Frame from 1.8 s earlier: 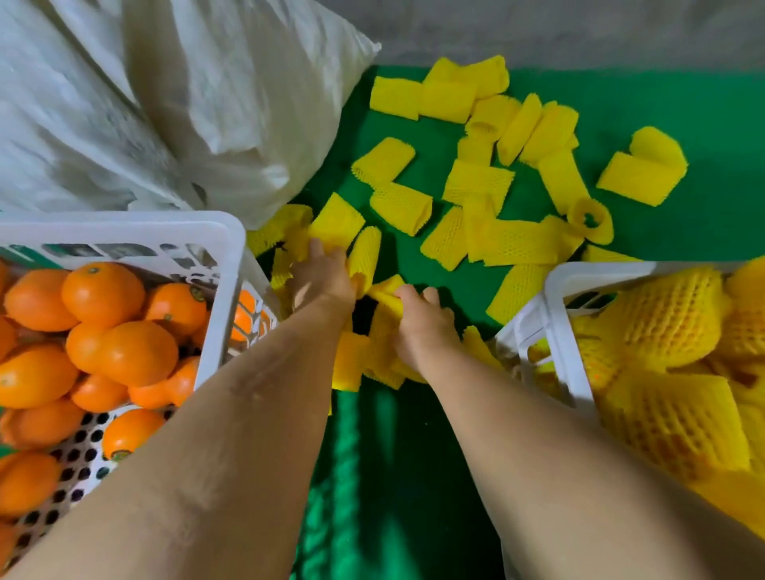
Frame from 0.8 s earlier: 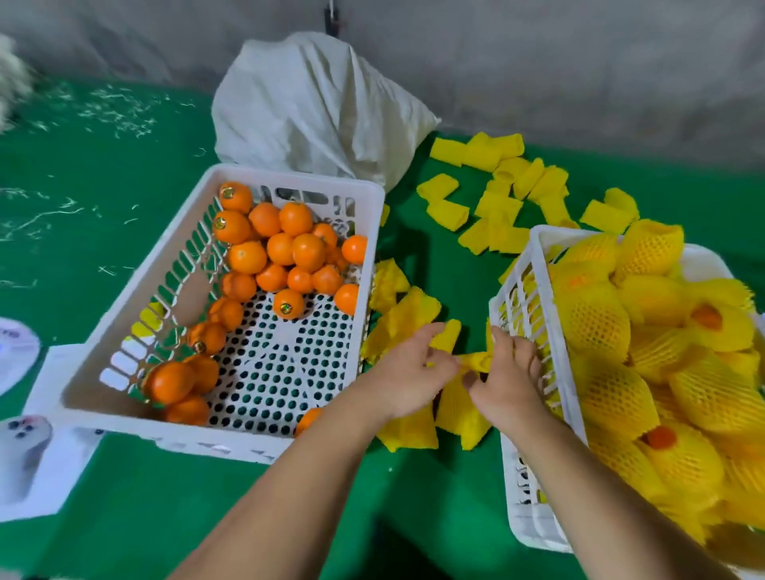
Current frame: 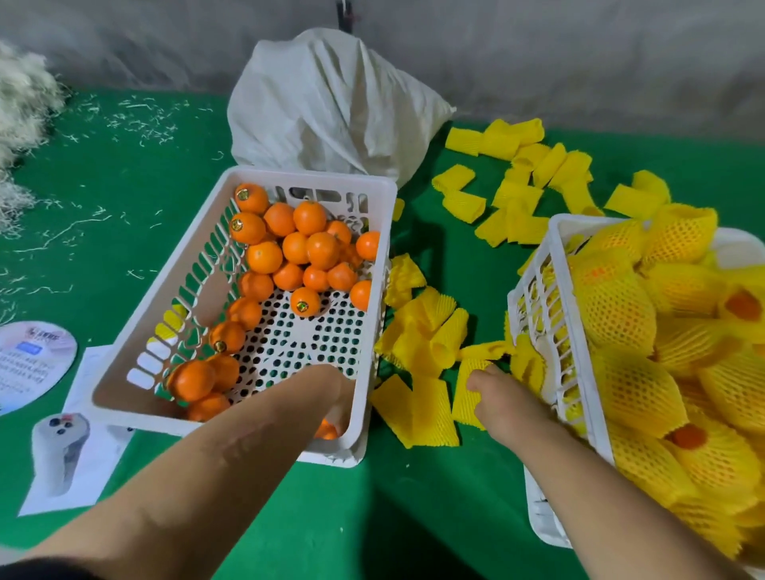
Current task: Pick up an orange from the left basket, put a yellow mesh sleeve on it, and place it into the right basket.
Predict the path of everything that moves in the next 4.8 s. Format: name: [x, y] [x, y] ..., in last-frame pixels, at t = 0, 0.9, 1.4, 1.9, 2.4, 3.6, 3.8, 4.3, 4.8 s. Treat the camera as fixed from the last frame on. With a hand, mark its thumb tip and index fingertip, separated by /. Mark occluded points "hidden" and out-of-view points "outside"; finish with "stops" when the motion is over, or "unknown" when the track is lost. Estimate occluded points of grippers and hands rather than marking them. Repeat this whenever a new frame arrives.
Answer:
orange: [326, 427] [450, 362] [466, 381] [455, 369] [448, 365] [457, 353] [450, 348] [450, 333] [483, 338]
yellow mesh sleeve: [472, 392] [485, 360] [493, 363] [472, 342] [460, 333] [463, 345] [457, 336] [452, 325] [484, 336]
left hand: [338, 415]/[334, 415] [471, 350]/[455, 348] [493, 377]/[469, 351] [477, 353]/[453, 341] [439, 350]/[447, 348] [479, 363]/[448, 346] [471, 358]/[435, 324] [462, 350]/[425, 327] [505, 377]/[466, 303]
right hand: [488, 400]/[471, 391] [469, 369]/[476, 340] [488, 362]/[498, 363] [487, 343]/[489, 340] [467, 378]/[470, 357] [491, 356]/[485, 343] [485, 362]/[480, 349] [491, 358]/[485, 346] [516, 323]/[478, 320]

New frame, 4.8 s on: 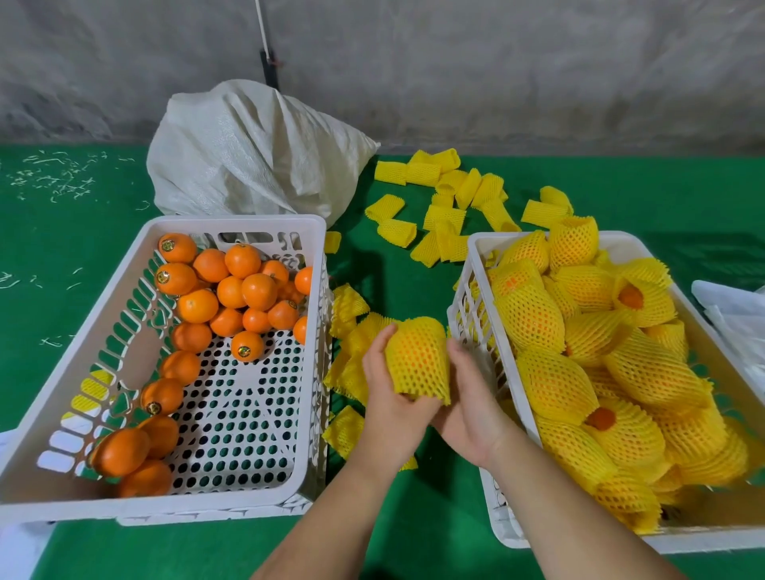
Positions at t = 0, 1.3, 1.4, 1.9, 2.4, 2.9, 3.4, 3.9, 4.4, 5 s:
orange: [418, 358] hidden hidden [572, 285] stops
orange: [259, 291] [259, 291] [259, 291] [259, 291] [259, 291] [259, 291] [267, 330] [353, 353] [408, 431] [465, 453]
yellow mesh sleeve: [418, 356] hidden hidden [570, 279] stops
yellow mesh sleeve: hidden [411, 397] [411, 397] [411, 397] [411, 397] [411, 397] [411, 397] [414, 397] [417, 387] [430, 386]
left hand: [440, 393]/[397, 327] [350, 356]/[348, 321] [350, 356]/[349, 322] [273, 331]/[276, 318] [297, 419]/[302, 418] [280, 343]/[287, 294] [285, 348]/[278, 321] [385, 374]/[360, 326] [420, 417]/[409, 400] [459, 447]/[442, 400]
right hand: [441, 340]/[410, 341] [532, 288]/[561, 257] [515, 286]/[548, 258] [443, 308]/[455, 257] [407, 422]/[386, 366] [404, 394]/[402, 346] [398, 390]/[390, 357] [427, 395]/[419, 375] [419, 390]/[418, 367] [417, 394]/[417, 376]

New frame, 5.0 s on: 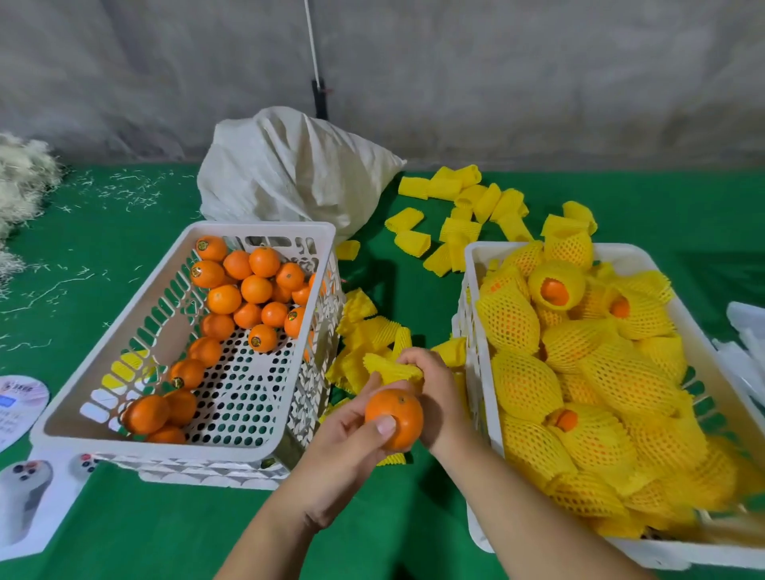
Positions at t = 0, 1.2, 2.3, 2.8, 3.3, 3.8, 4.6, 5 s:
orange: [394, 419] [381, 362] [362, 359] [376, 365] [427, 365] [676, 253] hidden hidden
yellow mesh sleeve: [392, 370] [382, 347] [362, 351] [377, 361] [428, 362] [673, 247] hidden hidden
left hand: [399, 418]/[407, 386] [389, 374]/[369, 353] [375, 384]/[352, 336] [386, 399]/[366, 344] [428, 407]/[416, 334] [329, 379]/[320, 346] [337, 362]/[319, 316] [292, 334]/[309, 344]
right hand: [393, 383]/[395, 367] [415, 367]/[402, 346] [387, 379]/[379, 344] [418, 339]/[415, 340] [425, 327]/[411, 332] [638, 242]/[658, 233] [591, 225]/[592, 216] [374, 486]/[366, 475]

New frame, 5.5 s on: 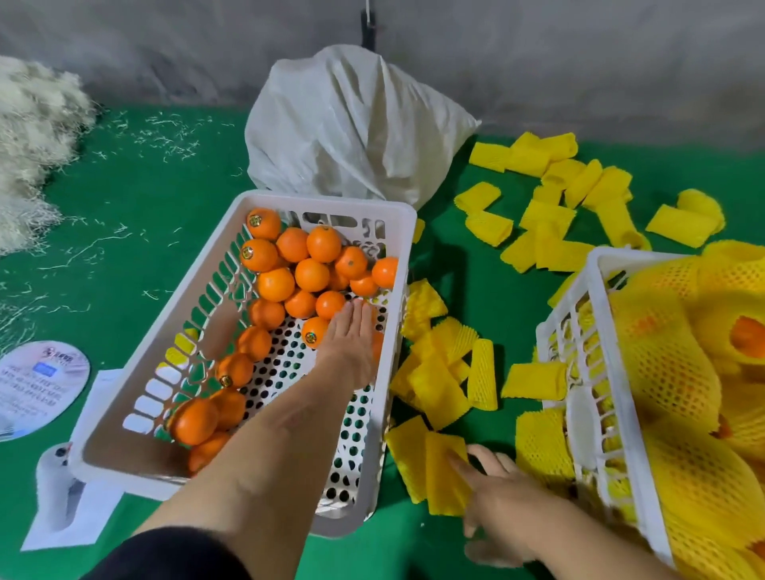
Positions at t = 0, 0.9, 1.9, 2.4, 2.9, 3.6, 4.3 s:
orange: [361, 326] [358, 329] [410, 441] [450, 487] outside [454, 506] [473, 529]
yellow mesh sleeve: [446, 474] [467, 455] [466, 407] [487, 422] [538, 413] [484, 418] [479, 427]
left hand: [371, 358]/[364, 302] [365, 344]/[361, 307] [423, 426]/[394, 380] [483, 487]/[463, 407] outside/[542, 499] [469, 495]/[443, 404] [496, 529]/[465, 425]
right hand: [465, 540]/[457, 514] [490, 434]/[495, 416] [501, 421]/[493, 401] [498, 448]/[501, 419] [510, 491]/[519, 467] [502, 514]/[479, 493] [514, 552]/[508, 505]

